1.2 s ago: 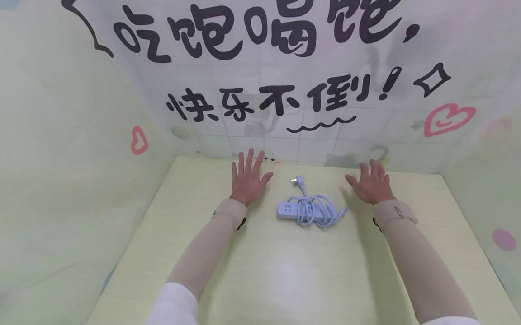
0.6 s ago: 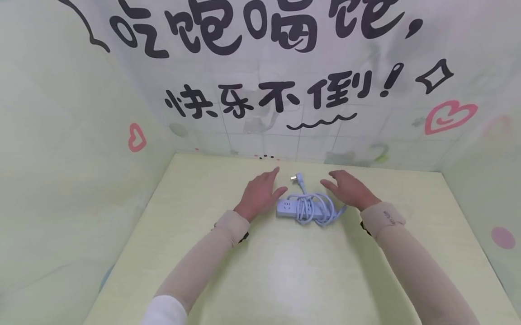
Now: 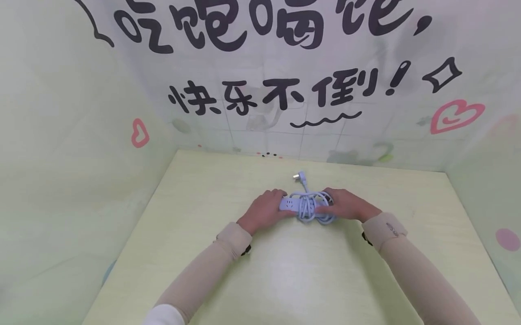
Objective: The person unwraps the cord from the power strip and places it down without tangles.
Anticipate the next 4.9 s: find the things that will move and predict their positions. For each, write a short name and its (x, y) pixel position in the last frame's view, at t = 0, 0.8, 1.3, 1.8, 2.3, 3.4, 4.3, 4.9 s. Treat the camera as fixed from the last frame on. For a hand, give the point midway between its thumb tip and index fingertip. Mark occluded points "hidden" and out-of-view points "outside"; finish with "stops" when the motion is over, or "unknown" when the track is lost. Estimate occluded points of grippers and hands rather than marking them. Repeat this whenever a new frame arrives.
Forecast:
white power strip with cord: (307, 206) (308, 201) (307, 185) (302, 178) (297, 176) (293, 172) (301, 181) (294, 171)
left hand: (283, 204) (284, 199) (281, 184) (276, 179) (271, 177) (266, 175) (274, 182) (266, 174)
right hand: (309, 205) (309, 205) (320, 170) (332, 185) (324, 182) (330, 192) (342, 131) (358, 165)

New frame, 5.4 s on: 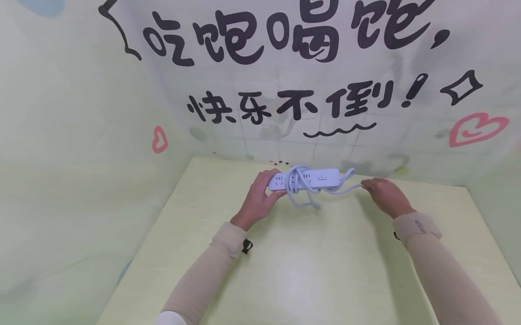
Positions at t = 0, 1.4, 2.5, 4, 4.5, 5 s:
white power strip with cord: (304, 180) (308, 181) (305, 188) (293, 182) (293, 181) (287, 182)
left hand: (277, 181) (282, 183) (279, 187) (270, 185) (266, 183) (263, 185)
right hand: (355, 186) (294, 213) (332, 164) (338, 207) (360, 165) (379, 162)

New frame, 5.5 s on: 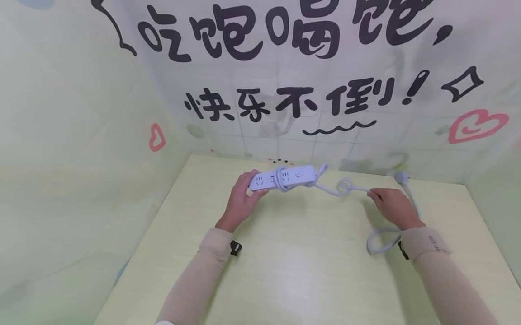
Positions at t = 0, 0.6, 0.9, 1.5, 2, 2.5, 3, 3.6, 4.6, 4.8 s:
white power strip with cord: (282, 178) (288, 181) (290, 180) (295, 179) (294, 181) (295, 185) (291, 183) (284, 173) (283, 185) (271, 181)
left hand: (258, 182) (264, 184) (267, 183) (270, 182) (269, 185) (269, 187) (266, 185) (259, 177) (259, 186) (248, 184)
right hand: (360, 195) (353, 209) (337, 196) (301, 198) (303, 206) (328, 167) (342, 172) (322, 224) (360, 145) (372, 157)

